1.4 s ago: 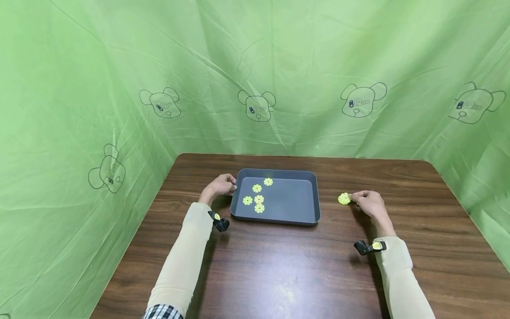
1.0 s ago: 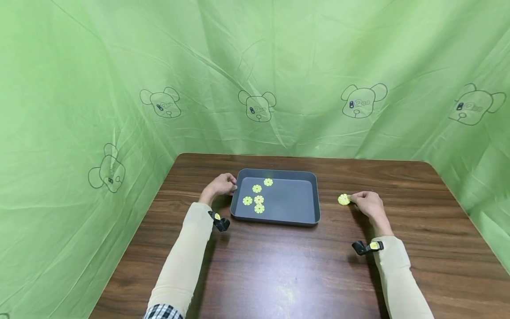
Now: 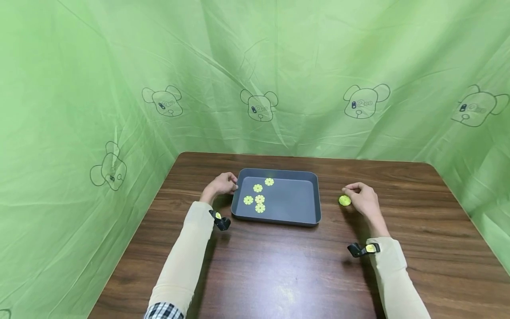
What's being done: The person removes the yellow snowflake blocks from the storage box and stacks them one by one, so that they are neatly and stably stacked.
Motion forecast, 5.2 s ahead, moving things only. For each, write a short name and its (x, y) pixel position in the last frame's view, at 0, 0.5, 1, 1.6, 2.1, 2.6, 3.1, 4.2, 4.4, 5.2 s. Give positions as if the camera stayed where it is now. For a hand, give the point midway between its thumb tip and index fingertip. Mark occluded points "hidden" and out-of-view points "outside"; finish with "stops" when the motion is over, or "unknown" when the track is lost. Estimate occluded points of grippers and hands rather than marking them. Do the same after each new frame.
yellow snowflake block: (261, 208) (261, 208) (261, 208) (261, 208) (259, 208) (259, 208) (265, 199) (300, 186) (306, 186) (336, 193)
right hand: (346, 190) (313, 183) (285, 190) (264, 200) (260, 208) (261, 208) (268, 198) (305, 186) (312, 186) (343, 193)

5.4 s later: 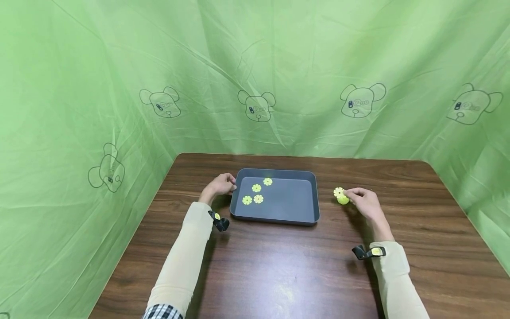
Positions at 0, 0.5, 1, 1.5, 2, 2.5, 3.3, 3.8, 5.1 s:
right hand: (347, 194) (353, 199) (352, 198) (352, 194) (339, 186) (310, 184) (274, 194) (263, 197) (265, 197)

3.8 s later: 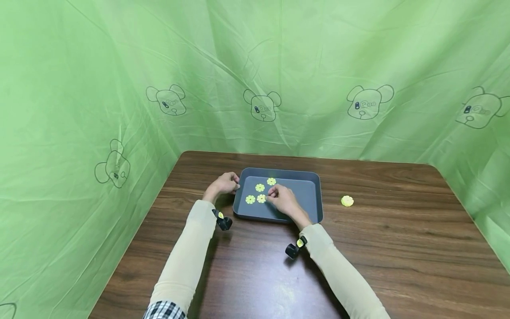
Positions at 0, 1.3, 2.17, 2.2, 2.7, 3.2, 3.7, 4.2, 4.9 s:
yellow snowflake block: (261, 198) (266, 199) (288, 190) (289, 190) (309, 189) (330, 190) (347, 195) (350, 199) (348, 200)
right hand: (266, 197) (269, 197) (293, 189) (294, 189) (315, 188) (339, 190) (355, 195) (358, 201) (357, 201)

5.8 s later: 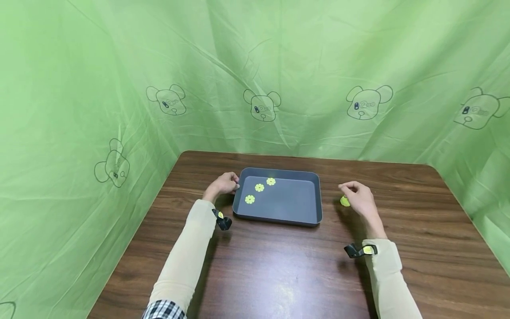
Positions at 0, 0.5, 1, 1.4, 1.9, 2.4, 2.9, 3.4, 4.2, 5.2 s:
yellow snowflake block: (250, 199) (250, 199) (250, 199) (250, 199) (250, 199) (249, 199) (250, 200) (259, 195) (284, 186) (321, 187)
right hand: (342, 187) (304, 187) (272, 195) (261, 197) (252, 198) (249, 200) (252, 198) (261, 193) (288, 185) (327, 187)

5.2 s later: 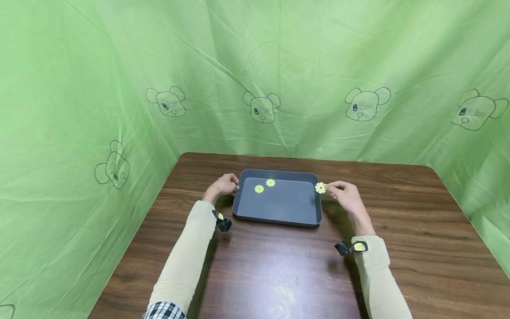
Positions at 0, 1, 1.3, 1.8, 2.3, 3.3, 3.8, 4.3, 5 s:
yellow snowflake block: (320, 188) (348, 198) stops
right hand: (327, 187) (356, 199) (355, 200) (356, 199) (348, 191) (296, 185) (277, 187) (264, 188) (260, 191)

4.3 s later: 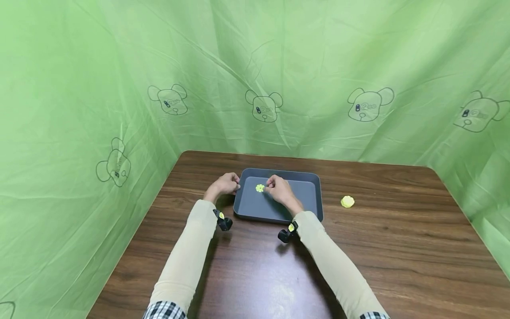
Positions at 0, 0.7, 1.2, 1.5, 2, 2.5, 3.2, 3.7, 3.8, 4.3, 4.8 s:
yellow snowflake block: (260, 188) (261, 190) (267, 191) (273, 189) (287, 186) (306, 186) (338, 189) (350, 196) (350, 198) stops
right hand: (265, 187) (261, 191) (270, 190) (277, 188) (291, 186) (312, 185) (345, 190) (357, 197) stops

